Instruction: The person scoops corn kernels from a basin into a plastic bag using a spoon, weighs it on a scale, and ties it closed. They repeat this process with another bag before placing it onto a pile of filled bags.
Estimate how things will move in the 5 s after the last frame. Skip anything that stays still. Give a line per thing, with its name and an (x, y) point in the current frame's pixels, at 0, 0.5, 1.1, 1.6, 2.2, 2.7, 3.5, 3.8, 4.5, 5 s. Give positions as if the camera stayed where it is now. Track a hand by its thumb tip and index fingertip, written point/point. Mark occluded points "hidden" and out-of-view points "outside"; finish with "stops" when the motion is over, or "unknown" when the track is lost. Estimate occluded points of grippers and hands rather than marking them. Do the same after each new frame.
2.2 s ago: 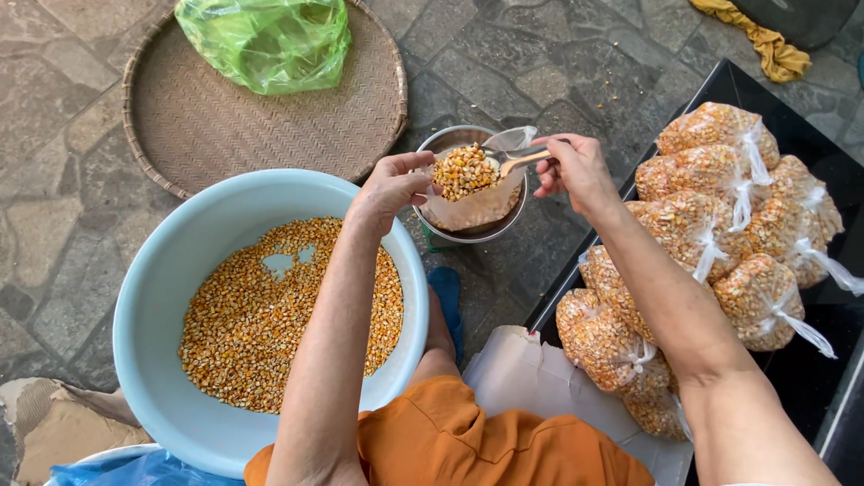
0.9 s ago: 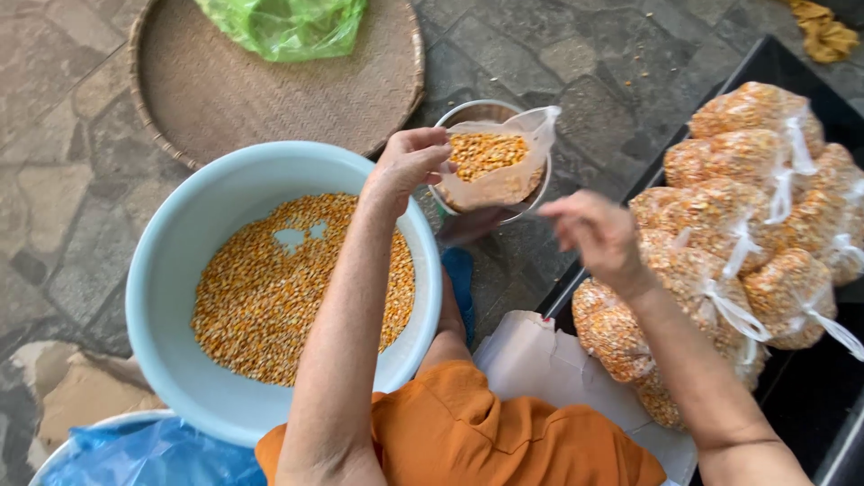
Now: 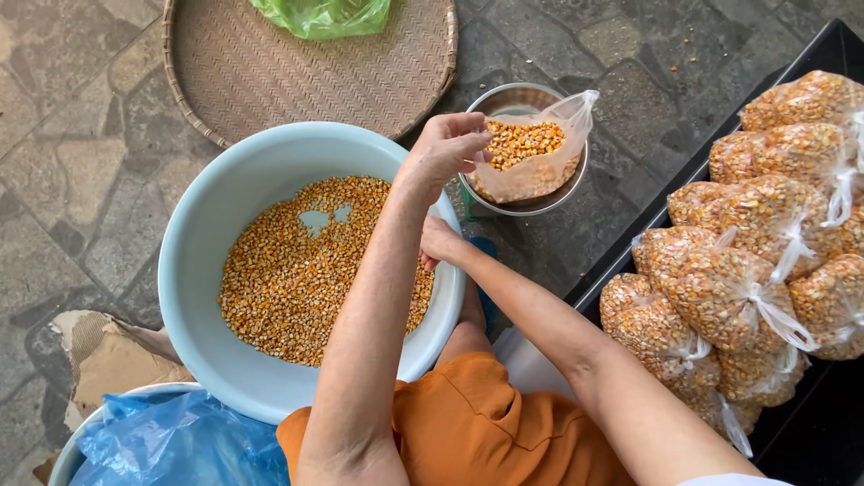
metal scoop spoon with wooden handle: (469, 239) (446, 252) (583, 121) (579, 111) (580, 109) (584, 139) (431, 268) stops
clear plastic bag filled with corn: (531, 154) (533, 150) (542, 145) (541, 143) (541, 148) (536, 153) (538, 144) (535, 150) (544, 138) (413, 168)
left hand: (489, 135)/(485, 119) (488, 130)/(485, 114) (494, 122)/(492, 106) (495, 119)/(490, 98) (502, 126)/(497, 99) (501, 126)/(497, 96) (504, 132)/(493, 100) (502, 133)/(458, 100) (506, 103)/(510, 109) (369, 139)/(385, 164)
right hand: (405, 234)/(411, 241) (488, 212)/(478, 223) (660, 88)/(638, 95) (641, 88)/(619, 92) (632, 90)/(612, 92) (647, 134)/(630, 130) (490, 214)/(493, 211) (571, 116)/(620, 87) (629, 64)/(622, 73) (486, 90)/(482, 94)

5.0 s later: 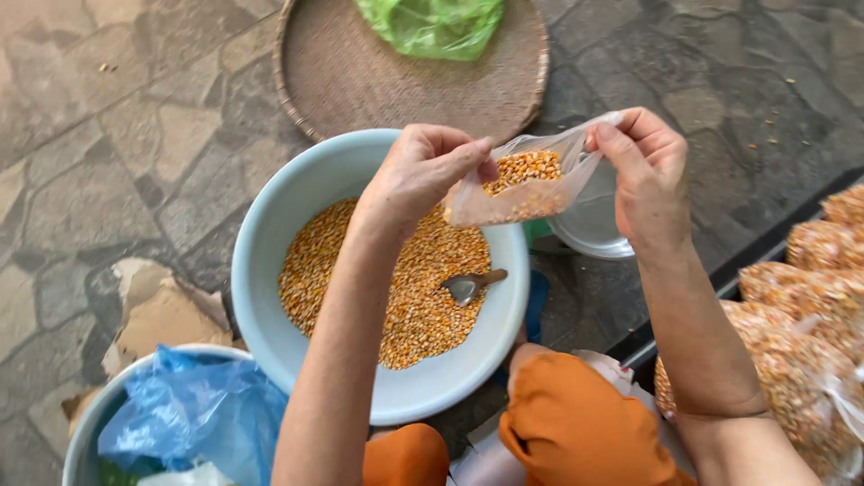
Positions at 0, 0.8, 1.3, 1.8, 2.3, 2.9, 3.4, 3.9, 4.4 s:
clear plastic bag filled with corn: (518, 184) (352, 284) (345, 285) (338, 287) (344, 288) (340, 285) (343, 285) (347, 285) (362, 294)
left hand: (489, 148)/(493, 174) (317, 329)/(317, 321) (349, 323)/(342, 300) (363, 297)/(369, 292) (363, 291)/(368, 282) (362, 296)/(362, 291) (357, 297)/(354, 286) (357, 302)/(356, 291) (346, 323)/(344, 325)
right hand: (608, 128)/(602, 130) (397, 260)/(395, 266) (387, 274)/(386, 270) (369, 298)/(356, 279) (374, 279)/(368, 272) (356, 279)/(351, 272) (363, 285)/(351, 275) (369, 274)/(367, 279) (390, 262)/(395, 266)

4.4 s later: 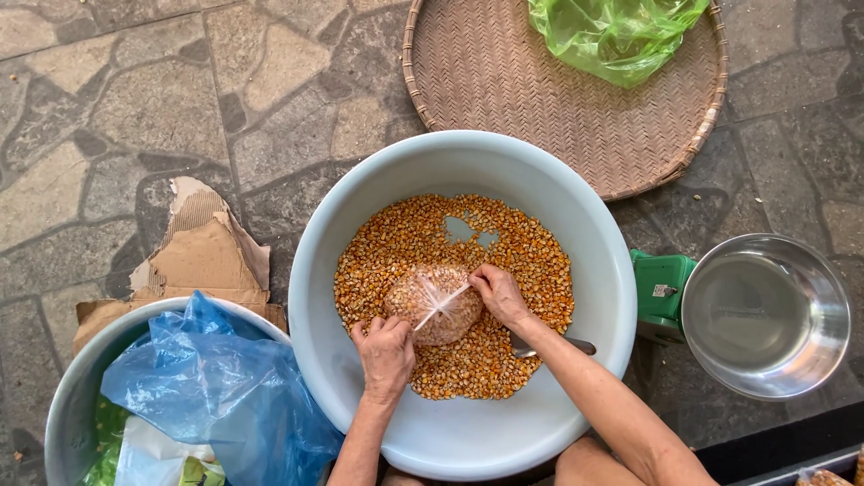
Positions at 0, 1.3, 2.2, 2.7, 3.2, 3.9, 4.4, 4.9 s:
clear plastic bag filled with corn: (433, 304) (431, 294) (429, 292) (436, 294) (437, 294) (433, 290) (435, 289) (469, 365)
left hand: (412, 331)/(409, 333) (447, 319)/(449, 310) (440, 316)/(433, 314) (441, 303)/(441, 295) (441, 309)/(439, 301) (438, 321)/(442, 316) (438, 319)/(443, 313) (466, 341)/(470, 334)
right hand: (469, 277)/(472, 282) (441, 318)/(445, 314) (441, 319)/(440, 311) (449, 294)/(437, 293) (448, 300)/(445, 298) (450, 295)/(446, 289) (448, 311)/(438, 294) (457, 340)/(463, 326)

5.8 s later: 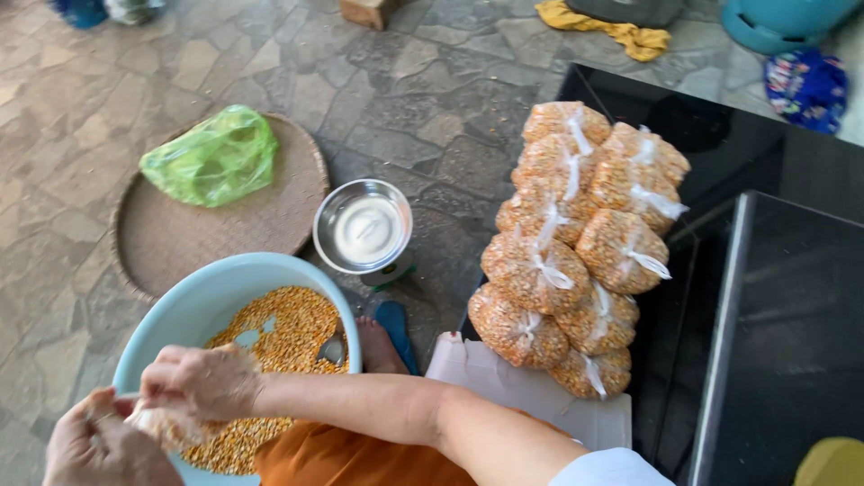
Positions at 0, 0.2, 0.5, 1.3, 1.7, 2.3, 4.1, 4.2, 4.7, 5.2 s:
clear plastic bag filled with corn: (165, 427) (174, 412) (279, 335) (553, 345) (577, 94) (561, 104) hidden hidden hidden hidden
left hand: (99, 410)/(118, 406) (90, 390)/(98, 389) (215, 362)/(216, 365) (545, 317)/(556, 308) (588, 99)/(583, 95) (540, 145)/(535, 145) outside outside outside outside
right hand: (140, 412)/(154, 400) (140, 399)/(155, 386) (258, 362)/(261, 333) (538, 326)/(540, 312) (581, 96)/(580, 91) (578, 94)/(575, 91) unknown

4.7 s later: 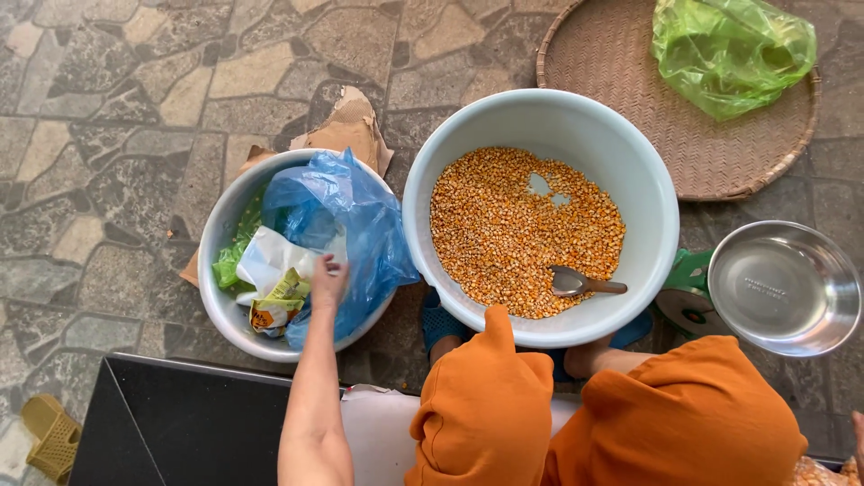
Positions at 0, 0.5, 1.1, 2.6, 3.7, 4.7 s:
thin translucent plastic bag: hidden hidden (474, 163) (588, 206) (642, 207) (546, 239)
left hand: (346, 264)/(333, 256) (328, 276)/(321, 279) (459, 169)/(469, 149) (551, 169)/(550, 151) (602, 150)/(595, 141) (510, 227)/(511, 220)

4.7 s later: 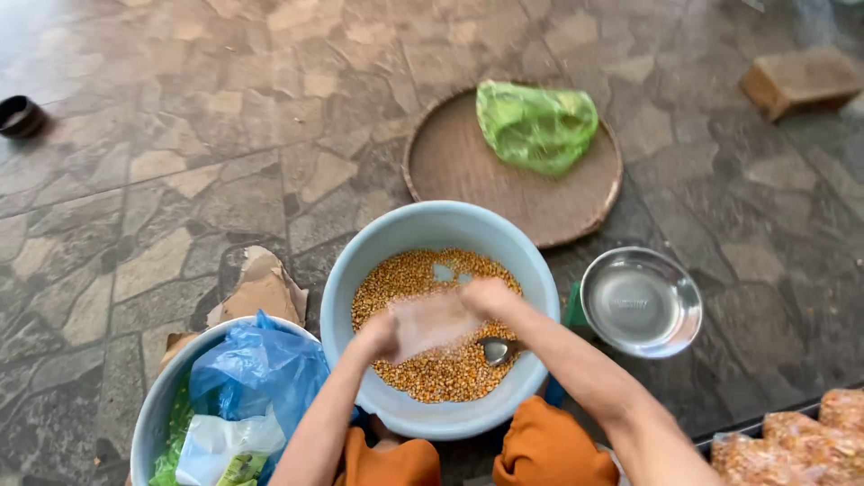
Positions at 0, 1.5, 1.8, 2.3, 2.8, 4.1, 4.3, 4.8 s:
metal scoop spoon with wooden handle: (497, 350) (445, 368) (453, 316) (406, 377) (456, 399) (472, 368) (512, 398) (479, 289)
thin translucent plastic bag: (432, 323) (388, 305) (385, 301) (387, 301) (391, 310) (395, 312) (392, 301) (424, 318)
left hand: (401, 321)/(401, 314) (374, 322)/(357, 298) (372, 322)/(356, 298) (374, 319)/(357, 295) (378, 316)/(362, 293) (381, 318)/(364, 297) (384, 320)/(365, 297) (414, 335)/(403, 310)
right hand: (462, 303)/(465, 304) (466, 361)/(471, 366) (467, 319)/(467, 324) (430, 361)/(431, 369) (485, 372)/(491, 376) (497, 339)/(505, 345) (522, 362)/(528, 363) (514, 275)/(515, 280)

